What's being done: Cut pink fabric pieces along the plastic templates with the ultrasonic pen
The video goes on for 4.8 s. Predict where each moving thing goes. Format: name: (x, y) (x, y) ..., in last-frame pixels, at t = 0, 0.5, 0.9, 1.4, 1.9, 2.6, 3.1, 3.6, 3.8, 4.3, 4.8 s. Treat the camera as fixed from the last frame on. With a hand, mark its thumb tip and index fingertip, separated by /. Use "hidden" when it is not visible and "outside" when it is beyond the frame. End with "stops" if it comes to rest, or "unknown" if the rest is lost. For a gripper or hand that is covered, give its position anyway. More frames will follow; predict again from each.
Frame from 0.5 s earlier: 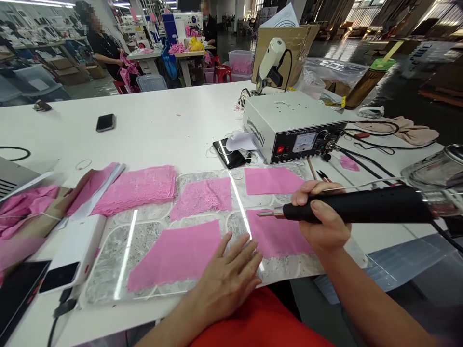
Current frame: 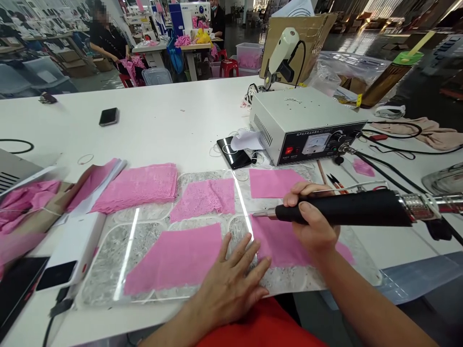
left hand: (266, 288)/(269, 260) (267, 289)/(270, 259) (267, 289)/(269, 260) (266, 290)/(268, 264) (267, 290)/(268, 264) (268, 294)/(269, 269) (260, 258)/(266, 238) (260, 254)/(266, 235) (259, 254)/(267, 235) (261, 253)/(266, 235) (255, 251)/(265, 234)
right hand: (301, 203)/(306, 197) (298, 203)/(303, 196) (301, 203)/(306, 199) (307, 214)/(308, 208) (306, 215)/(307, 210) (310, 229)/(309, 221) (349, 203)/(354, 197) (331, 202)/(334, 197) (326, 201)/(330, 197) (372, 203)/(376, 199) (363, 202)/(368, 199)

